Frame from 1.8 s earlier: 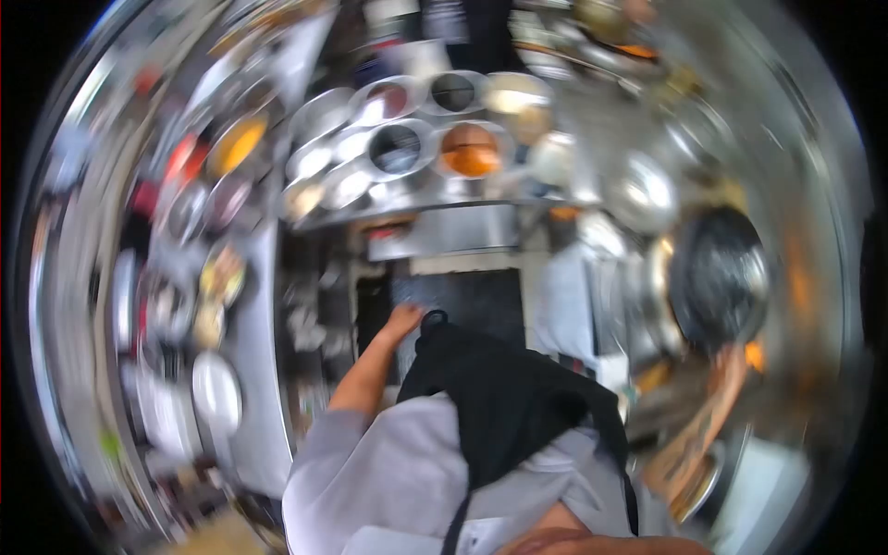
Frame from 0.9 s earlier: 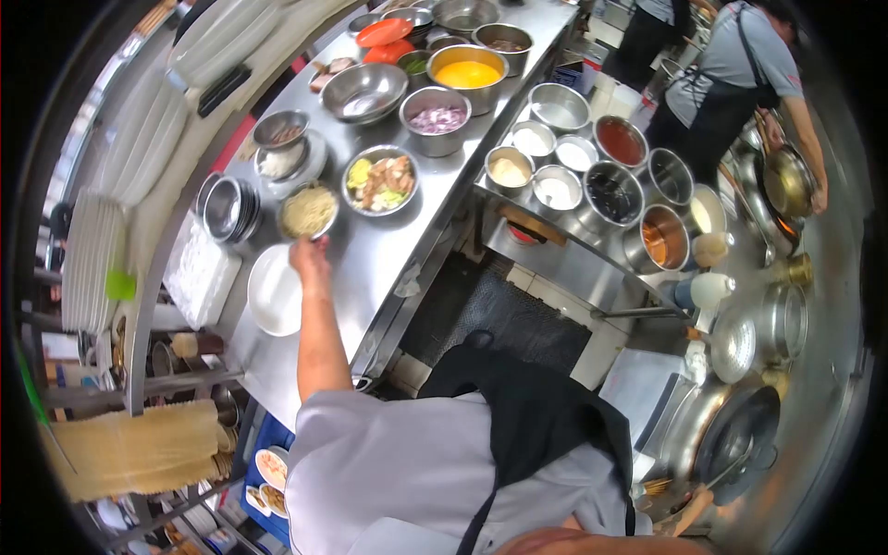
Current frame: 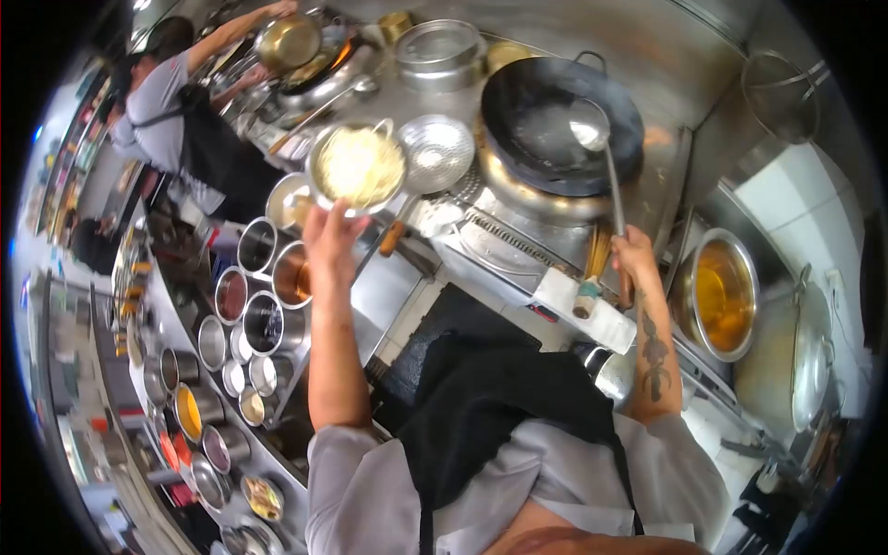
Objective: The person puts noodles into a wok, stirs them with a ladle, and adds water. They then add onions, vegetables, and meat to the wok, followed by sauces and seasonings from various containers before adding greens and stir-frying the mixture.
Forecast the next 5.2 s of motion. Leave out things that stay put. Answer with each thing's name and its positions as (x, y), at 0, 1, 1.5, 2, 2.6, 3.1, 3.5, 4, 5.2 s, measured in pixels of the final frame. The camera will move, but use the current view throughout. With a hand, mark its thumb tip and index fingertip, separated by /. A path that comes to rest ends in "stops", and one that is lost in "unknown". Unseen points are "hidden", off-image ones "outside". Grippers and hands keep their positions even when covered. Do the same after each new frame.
small steel bowl: (357, 168) (447, 91) (242, 412) (282, 547) (292, 538) (292, 538) hidden hidden hidden
pale yellow noodles: (359, 165) (554, 130) stops
long steel ladle: (612, 180) (589, 142) (583, 158) (580, 162) (577, 167) (579, 153) (589, 171) (585, 156) (580, 150)
left hand: (341, 203)/(339, 211) (438, 126)/(431, 134) (263, 424)/(268, 427) (294, 548)/(292, 542) (284, 522)/(289, 518) (341, 368)/(337, 359) (439, 302)/(437, 289) (489, 225)/(494, 206) (553, 179)/(543, 180)
right hand: (614, 237)/(613, 235) (607, 211)/(613, 198) (602, 198)/(605, 179) (476, 198)/(473, 175) (587, 210)/(596, 205) (594, 214)/(596, 210) (624, 243)/(622, 229) (603, 226)/(606, 215) (591, 218)/(590, 219)

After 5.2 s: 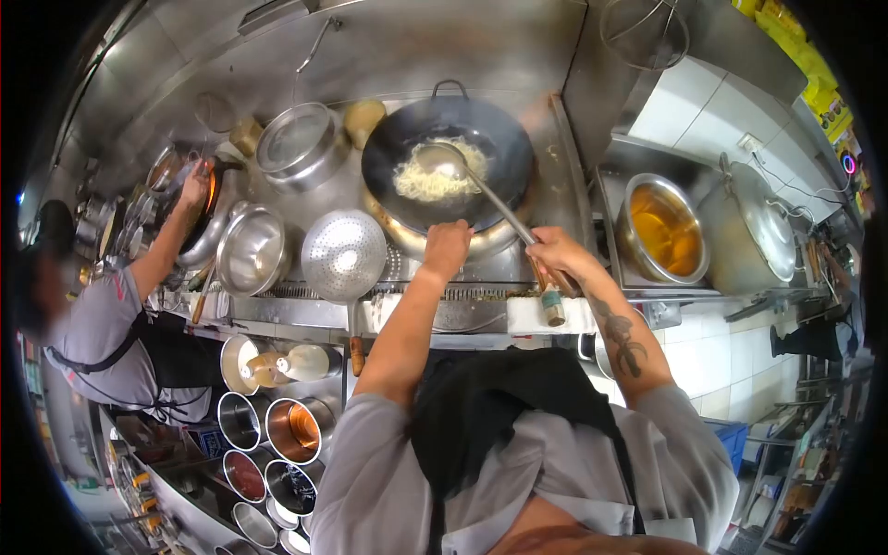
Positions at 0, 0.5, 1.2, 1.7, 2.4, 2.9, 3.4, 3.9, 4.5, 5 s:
long steel ladle: (486, 191) (486, 191) (486, 202) (485, 205) (501, 194) (531, 215) (485, 191) (389, 152) (287, 139) (293, 124)
left hand: (473, 231)/(464, 236) (472, 230)/(463, 233) (472, 231)/(463, 233) (472, 231)/(462, 233) (472, 232)/(462, 234) (473, 228)/(464, 228) (523, 252)/(518, 251) (402, 216)/(405, 214) (302, 161)/(303, 170) (288, 124)/(288, 126)
right hand: (527, 250)/(526, 251) (519, 251)/(519, 242) (526, 259)/(528, 258) (525, 267)/(525, 263) (533, 262)/(533, 249) (559, 302)/(561, 281) (579, 298)/(581, 267) (570, 290)/(570, 265) (545, 292)/(548, 266) (534, 297)/(537, 276)

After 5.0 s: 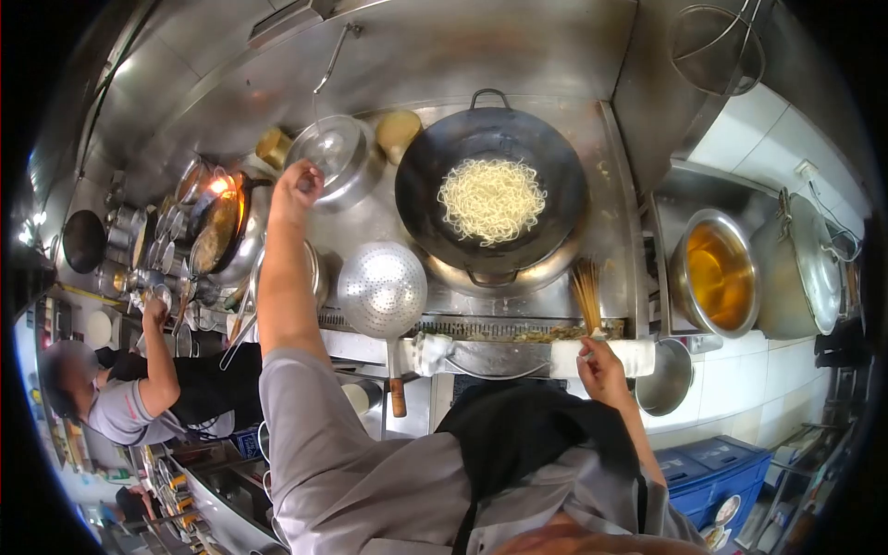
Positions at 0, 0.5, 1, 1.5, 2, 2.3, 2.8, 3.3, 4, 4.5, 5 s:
long steel ladle: (314, 161) (311, 109) (313, 170) (319, 152) (362, 96) (329, 112) (308, 173) (324, 148) (453, 64) (556, 69) (604, 105)
left hand: (308, 162)/(308, 164) (319, 137)/(320, 146) (323, 198)/(324, 206) (301, 142)/(298, 149) (361, 101)/(359, 103) (340, 135)/(340, 142) (321, 190)/(323, 196) (307, 142)/(302, 148) (432, 49)/(425, 50) (541, 52)/(538, 52) (599, 99)/(597, 99)
right hand: (580, 362)/(585, 341) (586, 363)/(591, 343) (572, 367)/(574, 347) (572, 370)/(574, 350) (588, 374)/(593, 356) (581, 371)/(585, 352) (575, 373)/(576, 353) (572, 375)/(574, 356) (612, 391)/(619, 372) (638, 407)/(648, 388) (655, 412)/(665, 394)

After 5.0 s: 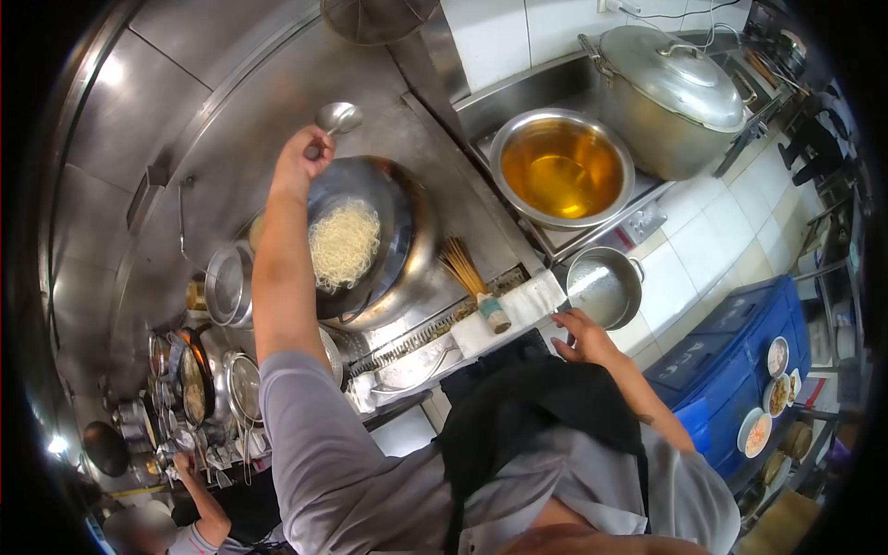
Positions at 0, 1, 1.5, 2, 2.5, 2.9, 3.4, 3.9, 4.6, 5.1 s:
long steel ladle: (326, 132) (345, 194) (212, 265) (208, 314) (201, 304) (195, 250) (251, 165) (346, 142) (435, 200) (446, 205)
left hand: (319, 131)/(318, 132) (345, 226)/(347, 230) (212, 280)/(214, 282) (231, 318)/(232, 326) (195, 301)/(195, 306) (186, 247)/(185, 251) (233, 161)/(232, 165) (331, 147)/(331, 148) (448, 226)/(450, 228) (465, 253)/(468, 249)
right hand: (556, 343)/(554, 319) (512, 356)/(498, 337) (475, 362)/(462, 344) (451, 369)/(443, 352) (439, 368)/(432, 351) (463, 365)/(458, 346) (503, 353)/(496, 332) (523, 301)/(518, 282) (494, 242)/(490, 235) (452, 219)/(452, 228)

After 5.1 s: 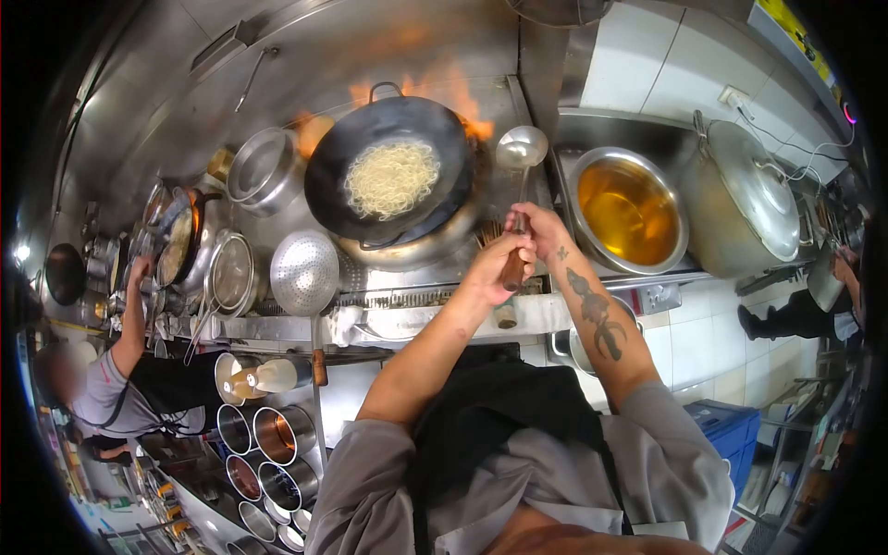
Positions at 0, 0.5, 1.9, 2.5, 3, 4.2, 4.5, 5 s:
long steel ladle: (523, 187) (507, 170) (431, 210) (372, 190) (389, 208) (397, 196) (410, 197) (425, 188)
black wok: (388, 169) (388, 169) (388, 169) (388, 169) (388, 169) (370, 175) (359, 179) (359, 179)
perforated steel skimmer with wooden handle: (304, 272) (304, 272) (304, 272) (298, 264) (293, 264) (280, 267) stops
left hand: (524, 237)/(527, 236) (470, 311)/(475, 299) (342, 295)/(326, 273) (315, 350)/(310, 343) (313, 347)/(301, 336) (394, 243)/(390, 243) (375, 252)/(372, 245) (350, 334)/(320, 314)
right hand: (518, 203)/(514, 211) (503, 178)/(503, 182) (493, 278)/(497, 252) (406, 220)/(407, 224) (421, 248)/(422, 251) (441, 250)/(444, 235) (448, 248)/(451, 240) (452, 241)/(454, 238)

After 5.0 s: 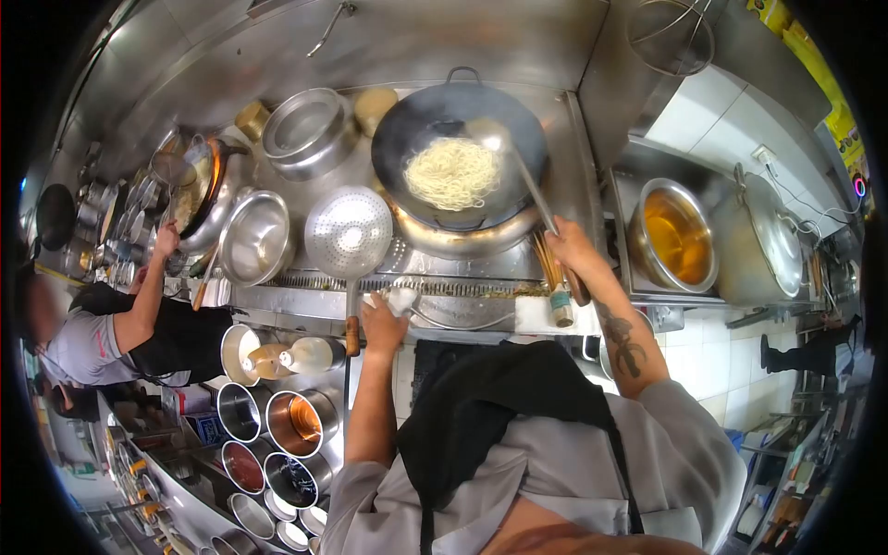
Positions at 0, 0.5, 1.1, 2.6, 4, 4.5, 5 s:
long steel ladle: (527, 180) (502, 183) (506, 192) (527, 189) (530, 180) (539, 201) (548, 194)
white cloth: (398, 300) (388, 295) (401, 337) (408, 338) (435, 289) (447, 227) (438, 228)
left hand: (405, 316)/(373, 291) (398, 305)/(384, 296) (410, 335)/(410, 318) (415, 340)/(417, 325) (409, 266)/(441, 269) (444, 207)/(455, 213) (452, 222)/(452, 221)
right hand: (547, 236)/(545, 233) (537, 247)/(538, 235) (540, 244)/(540, 234) (532, 233)/(534, 235) (546, 253)/(551, 239) (552, 288)/(556, 279) (563, 285)/(569, 273)

